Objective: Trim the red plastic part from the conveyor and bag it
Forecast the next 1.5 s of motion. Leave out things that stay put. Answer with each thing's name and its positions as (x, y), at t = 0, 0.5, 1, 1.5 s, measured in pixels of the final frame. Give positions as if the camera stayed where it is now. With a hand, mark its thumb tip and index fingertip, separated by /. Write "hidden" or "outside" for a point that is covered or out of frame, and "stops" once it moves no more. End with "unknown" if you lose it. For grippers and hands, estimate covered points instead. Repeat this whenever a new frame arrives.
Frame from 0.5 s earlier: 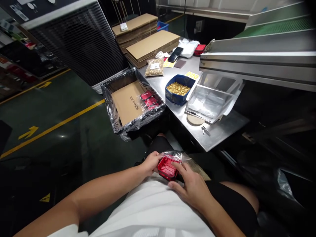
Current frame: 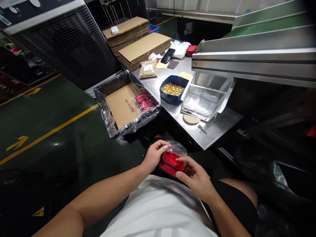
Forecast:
red plastic part: (171, 164) (176, 167) (179, 164) (185, 162)
clear plastic bag: (175, 155) (179, 162) (179, 166) (185, 166)
left hand: (169, 147)/(169, 147) (172, 153)/(172, 151) (173, 152)/(177, 152) (178, 150)/(183, 151)
right hand: (178, 173)/(177, 163) (187, 166)/(185, 158) (186, 161)/(184, 166) (193, 156)/(192, 164)

